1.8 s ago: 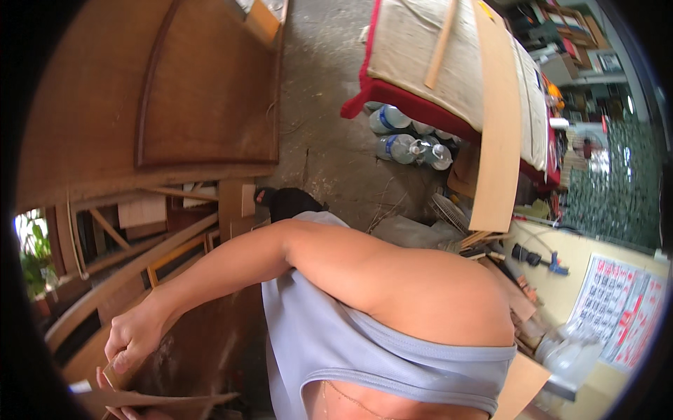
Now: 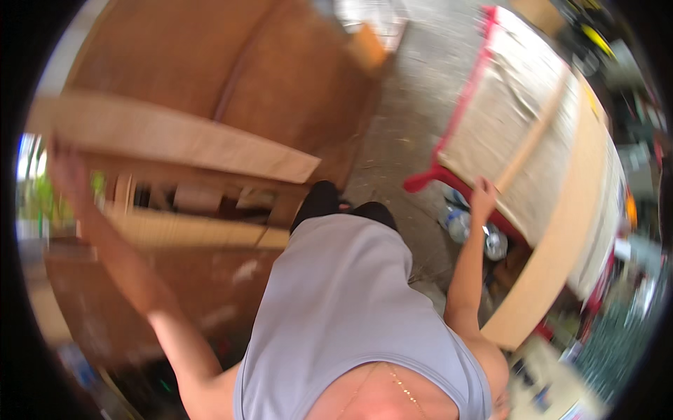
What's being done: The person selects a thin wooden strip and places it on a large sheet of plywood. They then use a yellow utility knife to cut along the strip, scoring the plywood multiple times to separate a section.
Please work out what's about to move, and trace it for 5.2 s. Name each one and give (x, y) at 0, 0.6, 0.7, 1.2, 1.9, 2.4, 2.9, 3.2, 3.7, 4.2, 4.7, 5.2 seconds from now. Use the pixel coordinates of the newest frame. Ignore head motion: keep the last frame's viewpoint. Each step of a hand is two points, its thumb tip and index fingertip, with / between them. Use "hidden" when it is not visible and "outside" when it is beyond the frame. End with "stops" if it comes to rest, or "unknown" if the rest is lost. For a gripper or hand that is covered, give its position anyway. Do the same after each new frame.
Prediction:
short wide plywood slat: (179, 136) (339, 1) outside (506, 26) (531, 72) (534, 75) (534, 75) hidden hidden hidden hidden hidden
thin light wooden strip: (534, 134) (540, 120) (539, 123) (556, 125) (562, 100) (562, 100) (562, 102) (562, 104) (601, 125) (639, 110) hidden (601, 15)
thin light wooden strip: (534, 134) (540, 120) (539, 123) (554, 123) (559, 99) (559, 99) (562, 102) (561, 105) (601, 126) (639, 110) hidden (600, 15)
left hand: (56, 141)/(53, 128) outside outside outside (521, 27)/(513, 31) (553, 48)/(561, 57) (554, 60)/(555, 64) (558, 67)/(561, 74) (582, 78)/(584, 82) (595, 66)/(597, 69) (596, 48)/(595, 46) (597, 47)/(595, 44)
right hand: (480, 179)/(481, 179) (507, 159)/(522, 165) (508, 159)/(522, 165) (542, 154)/(548, 160) (532, 76)/(540, 89) (532, 59)/(527, 65) (555, 75)/(548, 81) (558, 93)/(555, 95) (603, 100)/(599, 107) (615, 77)/(612, 79) (609, 46)/(606, 44) (598, 34)/(596, 32)

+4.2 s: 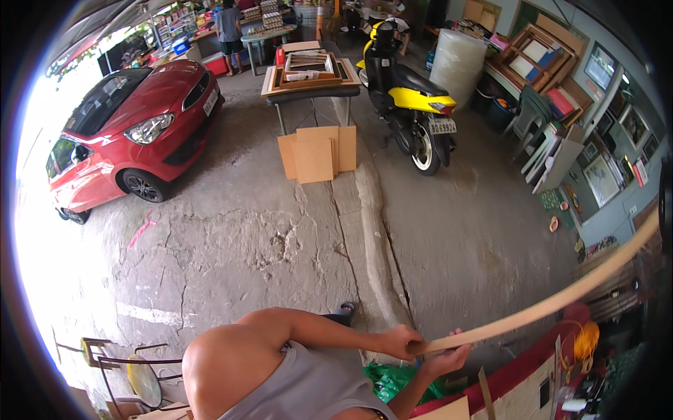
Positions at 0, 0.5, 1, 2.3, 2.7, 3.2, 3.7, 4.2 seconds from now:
thin light wooden strip: (557, 301) (470, 103) (378, 98) (232, 112) (218, 99) (214, 115) (178, 133) (144, 146)
thin light wooden strip: (557, 301) (470, 103) (378, 98) (425, 66) (456, 48) (437, 71) (459, 48) (445, 50)
left hand: (411, 357)/(421, 345) (408, 249)/(405, 236) (412, 218)/(405, 216) (331, 229)/(320, 223) (332, 220)/(320, 212) (333, 229)/(319, 221) (325, 226)/(311, 220) (314, 234)/(302, 229)
right hand: (468, 346)/(465, 334) (434, 199)/(424, 196) (399, 167)/(392, 170) (424, 145)/(423, 153) (438, 136)/(431, 134) (438, 145)/(432, 145) (438, 141)/(432, 138) (433, 144)/(427, 142)

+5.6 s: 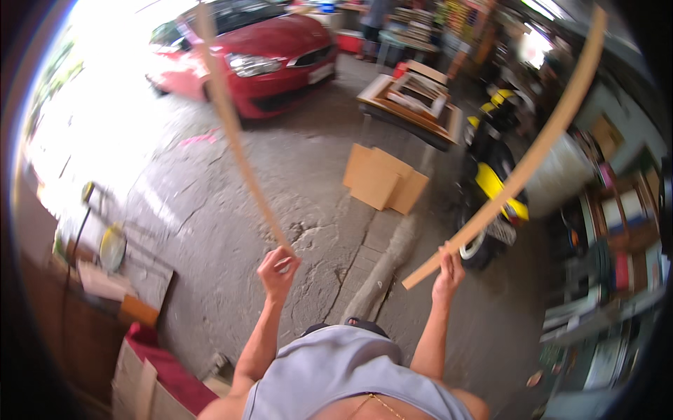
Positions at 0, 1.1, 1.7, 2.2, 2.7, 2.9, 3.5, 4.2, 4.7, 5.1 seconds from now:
thin light wooden strip: (233, 136) (193, 241) (131, 373) outside outside outside outside outside stops
thin light wooden strip: (534, 157) (193, 242) (131, 373) outside outside outside outside outside stops
left hand: (299, 260)/(292, 247) (303, 305)/(291, 300) (243, 372)/(238, 371) (237, 410)/(239, 418) outside outside outside outside outside outside
right hand: (446, 255)/(447, 245) (258, 272)/(259, 279) (196, 381)/(195, 378) outside outside outside (182, 411)/(184, 411) (257, 417)/(261, 412) outside (242, 414)/(247, 415)

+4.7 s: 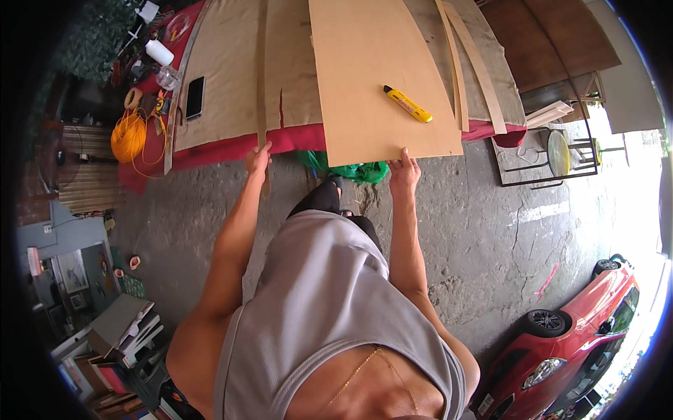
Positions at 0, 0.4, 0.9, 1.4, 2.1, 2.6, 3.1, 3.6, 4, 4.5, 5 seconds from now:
large plywood sheet: (375, 58) (375, 67) (373, 67) (372, 69) (374, 69) (371, 52) (365, 67) (358, 57) stops
yellow utility knife: (408, 104) (408, 104) (408, 104) (408, 104) (408, 104) (408, 104) (408, 104) (380, 127) (437, 121) (502, 93) (504, 100)
left hand: (266, 143)/(262, 149) (290, 87)/(294, 91) (313, 54)/(317, 59) (314, 59)/(323, 59) (313, 57)/(319, 58) (291, 94)/(292, 101) (219, 211)/(214, 213) (282, 166)/(279, 158) (307, 151)/(306, 147) (335, 198)/(328, 200) (342, 185)/(355, 181)
right hand: (403, 150)/(400, 147) (409, 169)/(401, 166) (415, 182)/(406, 179) (415, 186)/(406, 184) (415, 186)/(407, 185) (415, 184)/(406, 181) (378, 185)/(369, 190) (376, 142)/(382, 130) (438, 124)/(432, 125) (494, 101)/(500, 91) (460, 79)/(462, 74)

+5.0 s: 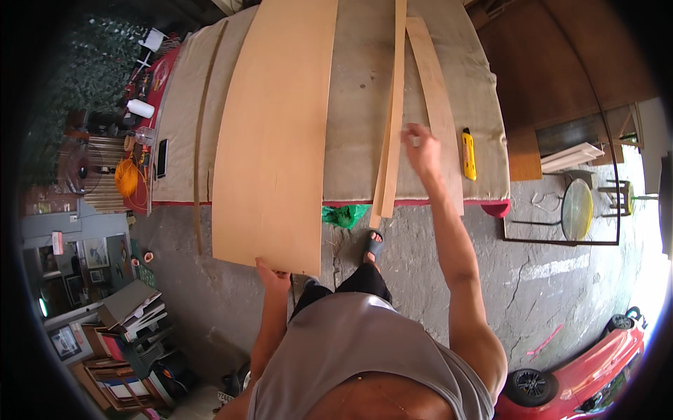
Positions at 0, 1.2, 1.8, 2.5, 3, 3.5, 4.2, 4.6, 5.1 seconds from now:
large plywood sheet: (276, 121) (302, 128) (301, 236) (305, 198) (322, 235) (318, 255) (264, 237) (269, 200) (270, 186)
left hand: (254, 256)/(268, 253) (172, 192)/(185, 197) (245, 116)/(235, 119) (214, 105)/(217, 94) (161, 151)/(159, 138) (116, 239)/(104, 202) (92, 93)/(106, 74) (168, 34)/(170, 37) (214, 23)/(213, 27)
right hand: (400, 133)/(407, 125) (305, 207)/(319, 185) (257, 273)/(270, 268) (274, 240)/(272, 236) (276, 271)/(272, 269) (288, 290)/(291, 264) (237, 325)/(240, 305) (192, 260)/(201, 247) (199, 199)/(211, 192)

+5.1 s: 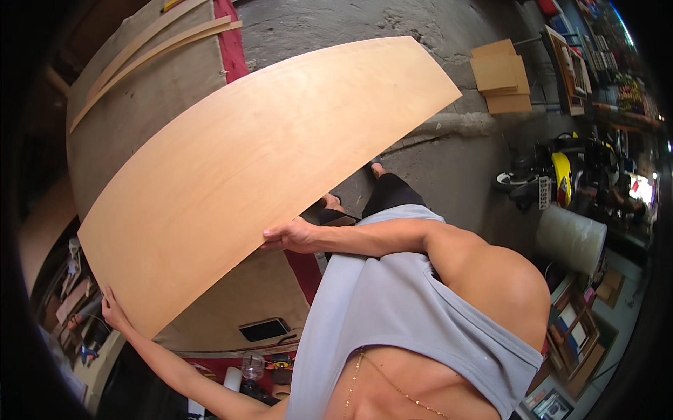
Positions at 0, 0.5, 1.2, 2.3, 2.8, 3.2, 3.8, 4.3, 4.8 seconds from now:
large plywood sheet: (247, 168) (259, 149) (124, 236) (194, 134) (187, 140) (169, 220) (200, 222) stops
long dark wooden strip: (266, 250) (266, 250) (266, 250) (266, 250) (266, 250) (266, 250) (227, 243) (215, 216) (204, 217)
left hand: (98, 286)/(107, 294) (93, 302)/(102, 310) unknown
right hand: (264, 232)/(254, 221) (237, 248)/(226, 237) (154, 298)/(149, 293) outside (395, 24)/(394, 37) (322, 100)/(321, 109) (320, 234)/(301, 231) (319, 198)/(307, 190) (320, 195)/(308, 184)

